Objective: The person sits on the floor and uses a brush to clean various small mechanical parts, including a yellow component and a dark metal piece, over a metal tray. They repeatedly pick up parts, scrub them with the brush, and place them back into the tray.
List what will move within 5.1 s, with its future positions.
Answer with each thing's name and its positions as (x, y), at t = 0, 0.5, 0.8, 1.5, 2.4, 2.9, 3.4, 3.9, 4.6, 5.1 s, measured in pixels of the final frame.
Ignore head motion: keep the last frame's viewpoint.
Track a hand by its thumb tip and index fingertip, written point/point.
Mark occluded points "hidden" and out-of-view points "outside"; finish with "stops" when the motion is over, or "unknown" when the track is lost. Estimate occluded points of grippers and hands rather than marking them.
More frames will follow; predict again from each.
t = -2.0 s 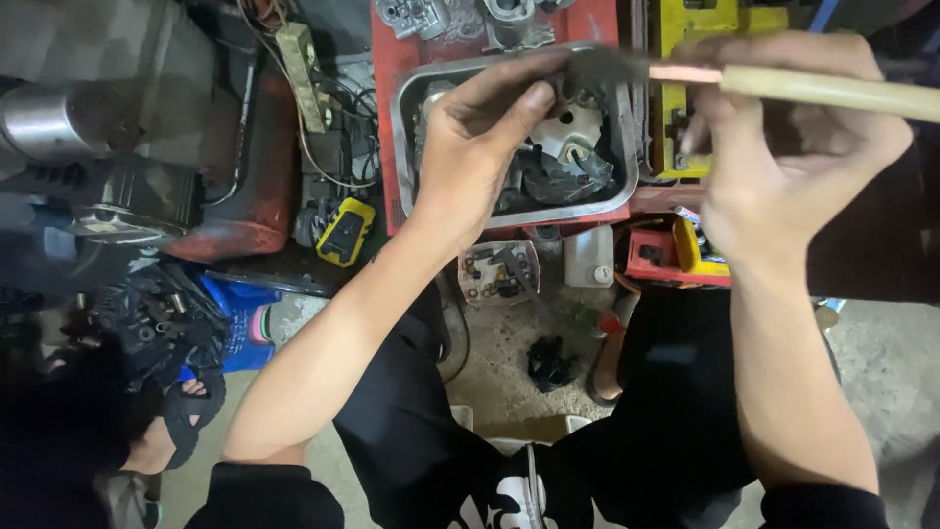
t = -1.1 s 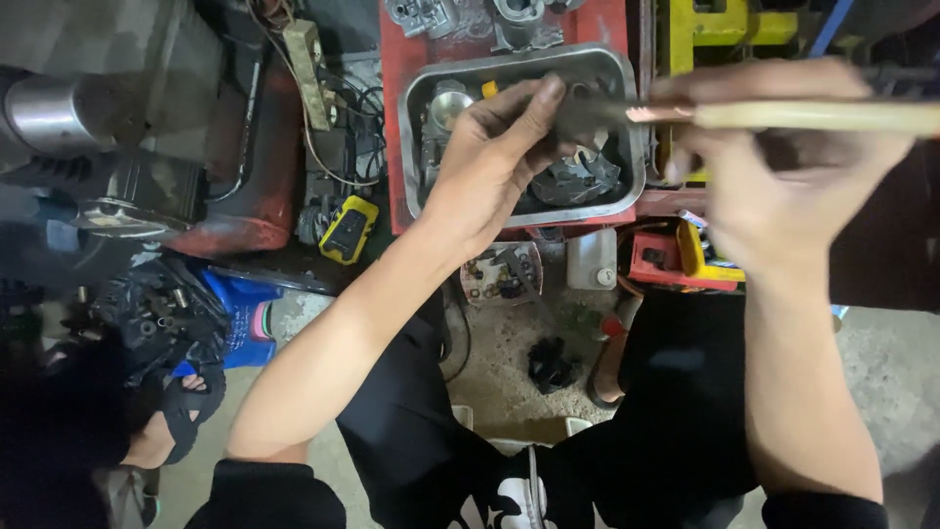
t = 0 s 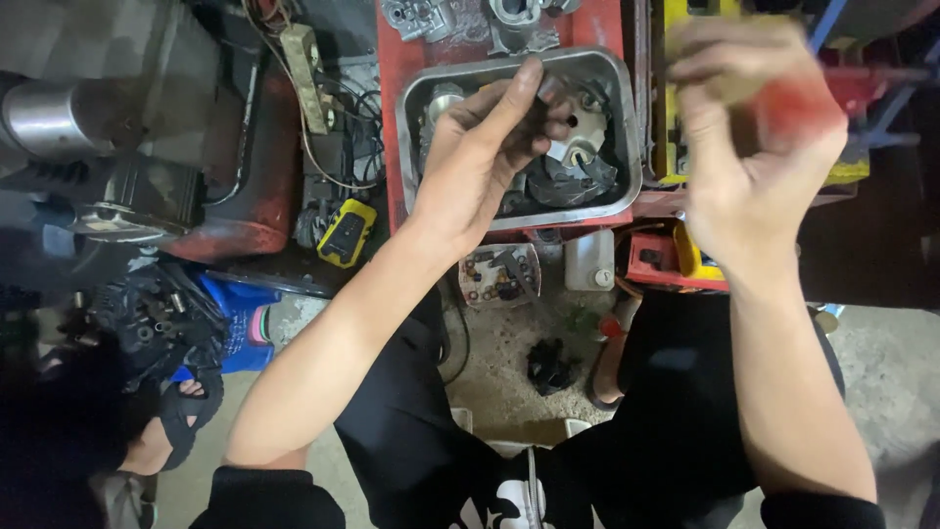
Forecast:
wooden paintbrush with red tip: (756, 88) (795, 91) (804, 90) (800, 66) (814, 76) (786, 66) (772, 69) (818, 47) hidden hidden
small dark cylindrical roller: (549, 91) (560, 88) (571, 103) (582, 100) (580, 98) (576, 97) (566, 105) (554, 96) hidden hidden
left hand: (532, 88)/(551, 97) (536, 90)/(564, 79) (556, 111)/(579, 77) (564, 120)/(578, 83) (559, 111)/(580, 66) (553, 108)/(573, 94) (551, 102)/(578, 107) (546, 102)/(563, 90) unknown
right hand: (693, 69)/(687, 68) (714, 95)/(742, 67) (696, 66)/(769, 55) (695, 56)/(750, 35) (701, 61)/(744, 47) (682, 59)/(733, 44) (679, 74)/(720, 55) (723, 56)/(839, 34) unknown

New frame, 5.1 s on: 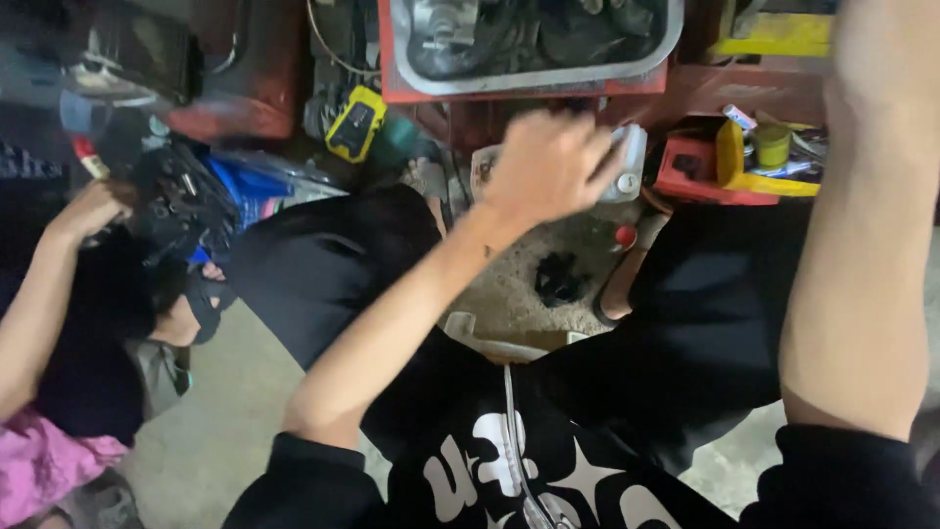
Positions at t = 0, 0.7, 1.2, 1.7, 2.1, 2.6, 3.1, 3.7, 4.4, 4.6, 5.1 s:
wooden paintbrush with red tip: hidden (734, 70) (744, 55) (806, 59) (807, 38) hidden hidden outside outside outside outside
dark roller with brass core: hidden hidden hidden hidden hidden hidden (577, 71) outside outside outside outside
left hand: (617, 142)/(587, 152) (513, 199)/(517, 183) (518, 208)/(516, 181) (520, 199)/(514, 185) (520, 190)/(517, 191) (551, 175)/(519, 187) (581, 91)/(598, 35) outside outside outside outside

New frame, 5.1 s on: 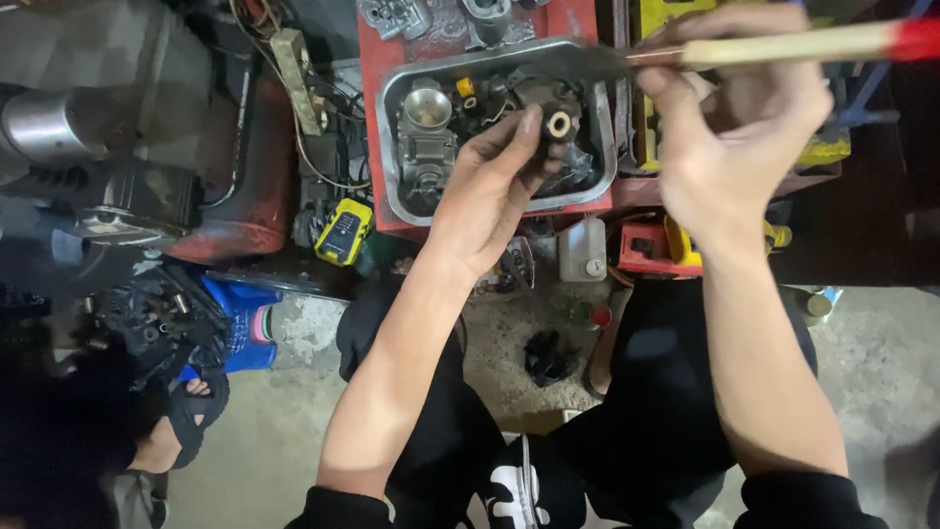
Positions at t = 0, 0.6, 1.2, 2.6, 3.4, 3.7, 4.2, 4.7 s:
wooden paintbrush with red tip: (749, 50) (740, 40) (742, 46) (753, 51) (762, 52) (730, 94) (660, 174) (563, 193)
dark roller with brass core: (557, 125) (558, 111) (551, 112) (552, 121) (540, 117) (525, 136) (481, 148) (443, 154)
left hand: (533, 122)/(558, 113) (538, 126)/(549, 95) (548, 127)/(501, 57) (532, 128)/(554, 111) (515, 124)/(544, 118) (498, 145)/(531, 128) (457, 157)/(479, 146) (424, 158)/(447, 151)
right hand: (641, 58)/(682, 39) (647, 34)/(685, 19) (635, 52)/(680, 38) (646, 72)/(686, 43) (647, 60)/(686, 39) (597, 106)/(638, 92) (511, 157)/(556, 144) (448, 186)/(490, 164)

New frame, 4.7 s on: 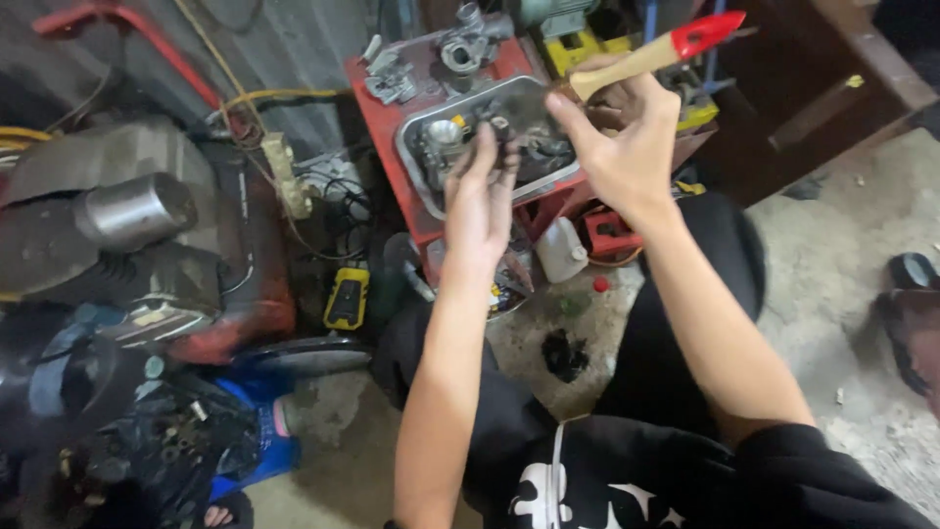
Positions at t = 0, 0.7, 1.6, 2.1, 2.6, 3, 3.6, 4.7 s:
wooden paintbrush with red tip: (624, 68) (642, 70) (699, 53) (620, 61) (625, 66) (623, 64) (627, 60) (654, 48)
dark roller with brass core: (498, 126) (521, 134) (556, 105) (516, 129) (515, 132) (519, 133) (525, 129) (536, 118)
left hand: (487, 131)/(498, 125) (511, 126)/(518, 128) (547, 91)/(564, 96) (505, 131)/(508, 122) (507, 134)/(512, 123) (511, 136)/(516, 129) (517, 131)/(520, 111) (533, 129)/(524, 106)
right hand: (552, 95)/(574, 73) (585, 96)/(602, 75) (637, 75)/(657, 59) (570, 88)/(585, 69) (567, 89)/(585, 68) (575, 92)/(588, 74) (576, 91)/(589, 72) (587, 76)/(605, 58)

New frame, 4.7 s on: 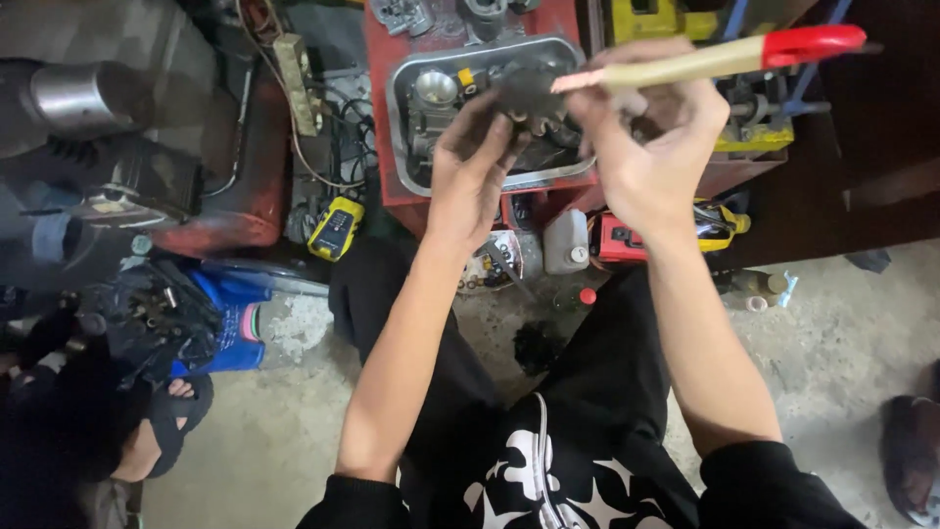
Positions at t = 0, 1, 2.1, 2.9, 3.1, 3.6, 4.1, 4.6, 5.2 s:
wooden paintbrush with red tip: (668, 69) (633, 100) (671, 65) (634, 69) (635, 97) (673, 87) (670, 72) (649, 84) (645, 69)
left hand: (506, 128)/(507, 95) (486, 119)/(510, 108) (483, 117)/(506, 109) (490, 117)/(512, 110) (485, 121)/(499, 111) (490, 121)/(503, 98) (510, 128)/(482, 74) (501, 125)/(488, 84) (518, 135)/(449, 73)
right hand: (573, 83)/(599, 67) (564, 112)/(571, 93) (567, 76)/(589, 59) (582, 77)/(576, 72) (566, 107)/(573, 89) (571, 100)/(590, 83) (583, 75)/(599, 63) (568, 104)/(582, 83) (575, 89)/(580, 69)

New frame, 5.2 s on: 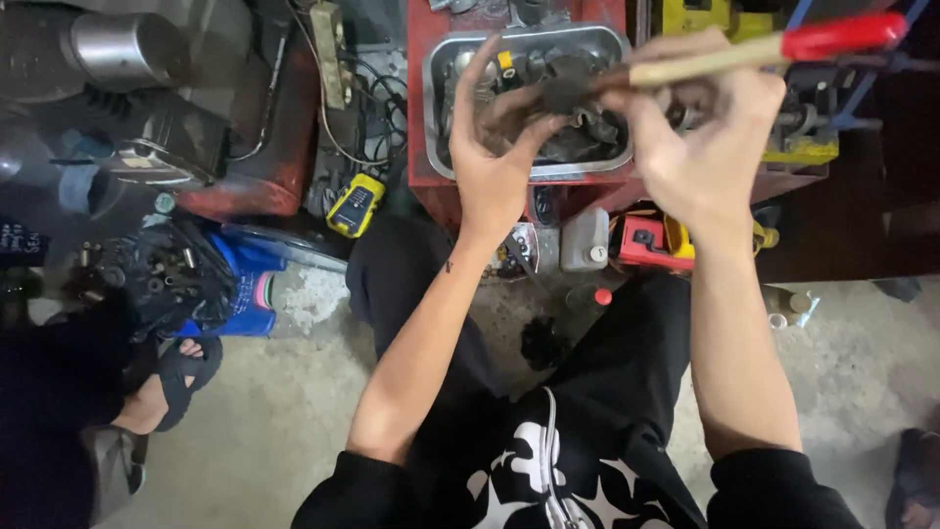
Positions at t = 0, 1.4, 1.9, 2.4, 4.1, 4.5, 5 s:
wooden paintbrush with red tip: (705, 62) (774, 220) (643, 259) (572, 305) (647, 239) (747, 208) (806, 30)
small yellow roller: hidden hidden hidden hidden hidden (636, 95) (579, 67)
right hand: (627, 78)/(635, 57) (702, 218)/(732, 210) (601, 263)/(612, 261) (548, 310)/(548, 299) (629, 246)/(616, 242) (693, 216)/(706, 203) (670, 33)/(712, 7)

